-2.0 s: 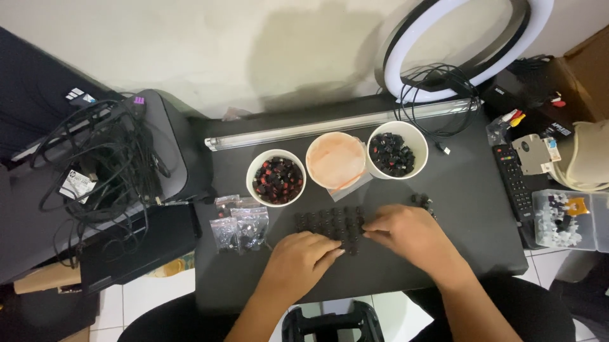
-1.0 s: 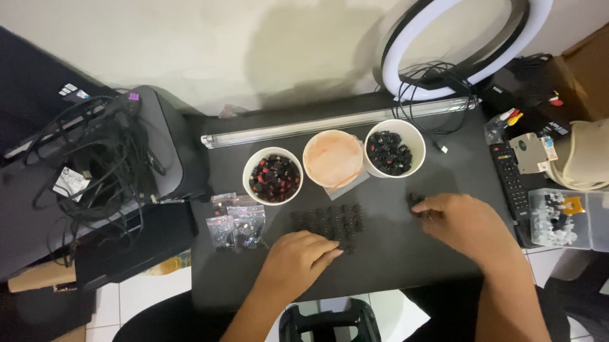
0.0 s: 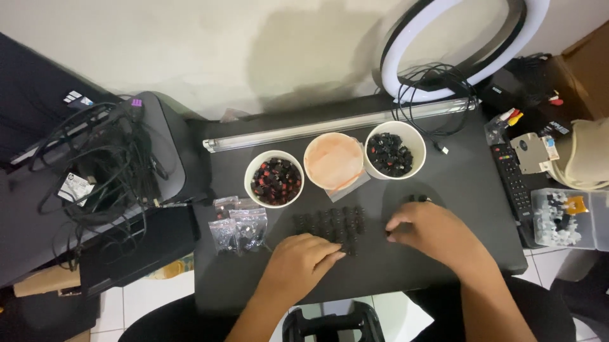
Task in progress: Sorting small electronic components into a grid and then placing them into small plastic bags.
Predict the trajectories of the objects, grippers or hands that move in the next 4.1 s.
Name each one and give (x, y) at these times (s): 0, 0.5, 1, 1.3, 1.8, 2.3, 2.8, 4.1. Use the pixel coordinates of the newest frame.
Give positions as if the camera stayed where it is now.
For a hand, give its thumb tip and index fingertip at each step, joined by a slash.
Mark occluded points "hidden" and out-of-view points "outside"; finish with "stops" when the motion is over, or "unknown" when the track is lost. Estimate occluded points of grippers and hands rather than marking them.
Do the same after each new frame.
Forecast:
small black switch: (388, 234) (375, 241) (364, 239) stops
small black switch: hidden hidden hidden hidden hidden (410, 217) (379, 249) (366, 250)
right hand: (392, 238)/(389, 235) (379, 245)/(376, 241) (370, 245)/(368, 245) (369, 245)/(366, 242) (422, 219)/(421, 201) (413, 219)/(412, 215) (381, 258)/(378, 251) (412, 212)/(409, 201)

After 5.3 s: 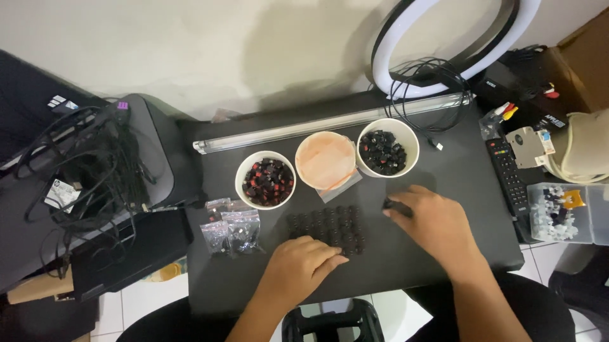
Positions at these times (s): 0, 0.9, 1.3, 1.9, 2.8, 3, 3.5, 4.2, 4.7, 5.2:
small black switch: (388, 203) (374, 206) (366, 208) stops
small black switch: hidden hidden hidden (419, 198) (383, 219) (384, 219) (373, 222) (367, 218) stops
small black switch: hidden hidden hidden hidden hidden hidden hidden hidden (413, 218) (400, 223)
right hand: (389, 214)/(393, 200) (377, 214)/(376, 204) (371, 214)/(369, 206) (431, 197)/(429, 193) (388, 229)/(384, 216) (390, 228)/(387, 217) (378, 228)/(384, 228) (373, 227)/(375, 225) (419, 228)/(414, 216) (408, 229)/(402, 225)

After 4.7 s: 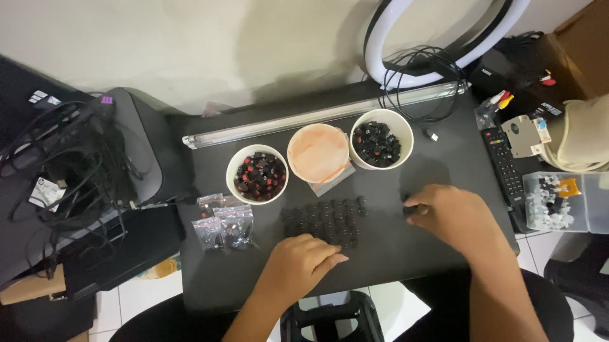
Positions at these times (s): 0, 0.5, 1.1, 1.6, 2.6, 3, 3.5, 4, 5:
small black switch: (408, 210) (395, 216) (372, 225) (364, 223) stops
small black switch: hidden hidden hidden hidden (409, 197) (408, 197) (370, 231) (363, 233) (365, 230)
right hand: (414, 220)/(408, 209) (403, 222)/(397, 218) (379, 231)/(378, 228) (369, 227)/(376, 230) (412, 197)/(411, 192) (414, 204)/(408, 195) (372, 235)/(375, 234) (366, 240)/(365, 237) (368, 224)/(383, 231)

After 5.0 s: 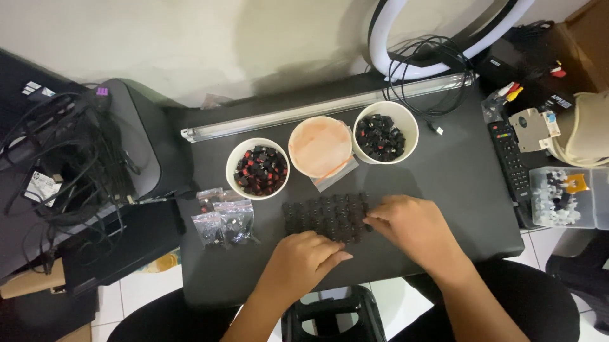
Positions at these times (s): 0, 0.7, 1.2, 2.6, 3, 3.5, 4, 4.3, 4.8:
small black switch: hidden hidden hidden (393, 225) (374, 238) stops
left hand: (348, 257)/(341, 248) (348, 257)/(341, 249) (348, 257)/(338, 253) (348, 260)/(341, 253) (348, 258)/(336, 258) (347, 258)/(340, 253) (342, 255)/(337, 247) (329, 248)/(325, 240) (307, 234)/(302, 229)
right hand: (370, 220)/(386, 227) (374, 234)/(379, 233) (379, 230)/(382, 228) (396, 231)/(392, 230) (372, 243)/(375, 241) (372, 242)/(374, 242) (386, 231)/(387, 233) (384, 224)/(378, 224) (374, 223)/(371, 225)

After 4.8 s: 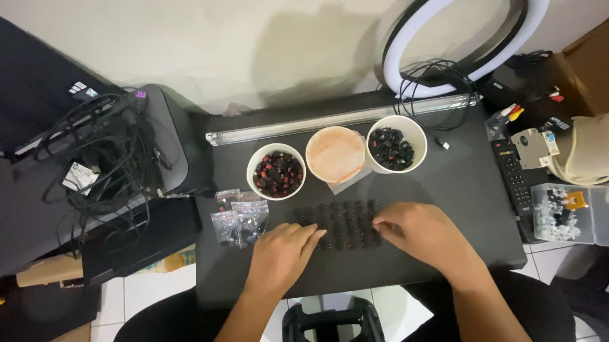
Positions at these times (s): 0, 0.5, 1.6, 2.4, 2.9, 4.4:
white paper cup of mostly black switches: (396, 144) (396, 144) (396, 144) (396, 144) (415, 155) (420, 157)
left hand: (320, 234)/(315, 230) (328, 240)/(321, 243) (339, 247)/(333, 247) (343, 247)/(338, 241) (345, 249)/(336, 254) (346, 252)/(340, 251)
right hand: (384, 227)/(380, 229) (383, 226)/(380, 225) (389, 225)/(389, 230) (419, 152)/(440, 132) (433, 168)/(438, 138) (446, 163)/(443, 139)

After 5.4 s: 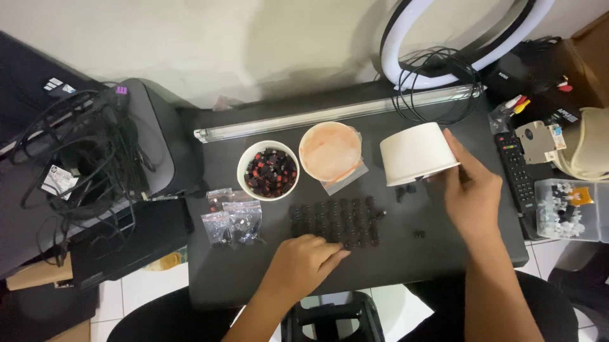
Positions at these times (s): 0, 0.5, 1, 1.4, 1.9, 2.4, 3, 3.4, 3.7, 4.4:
white paper cup of mostly black switches: (419, 154) (417, 154) (401, 149) (394, 143) stops
small black switch: (382, 214) (382, 214) (382, 214) (382, 214) (382, 214) (383, 221) (382, 197) stops
left hand: (343, 254)/(338, 254) (345, 256)/(338, 255) (344, 256)/(339, 253) (347, 259)/(342, 254) (349, 261)/(340, 263) (347, 259)/(339, 262) (339, 244)/(334, 236) (350, 262)/(336, 215) (348, 265)/(333, 210) (343, 256)/(324, 206)
right hand: (454, 163)/(447, 135) (443, 162)/(440, 143) (430, 150)/(420, 147) (428, 145)/(426, 135) (390, 218)/(388, 218) (397, 230)/(382, 218) (388, 206)/(386, 197) (410, 211)/(408, 198) (405, 212)/(399, 202) (406, 218)/(403, 205)

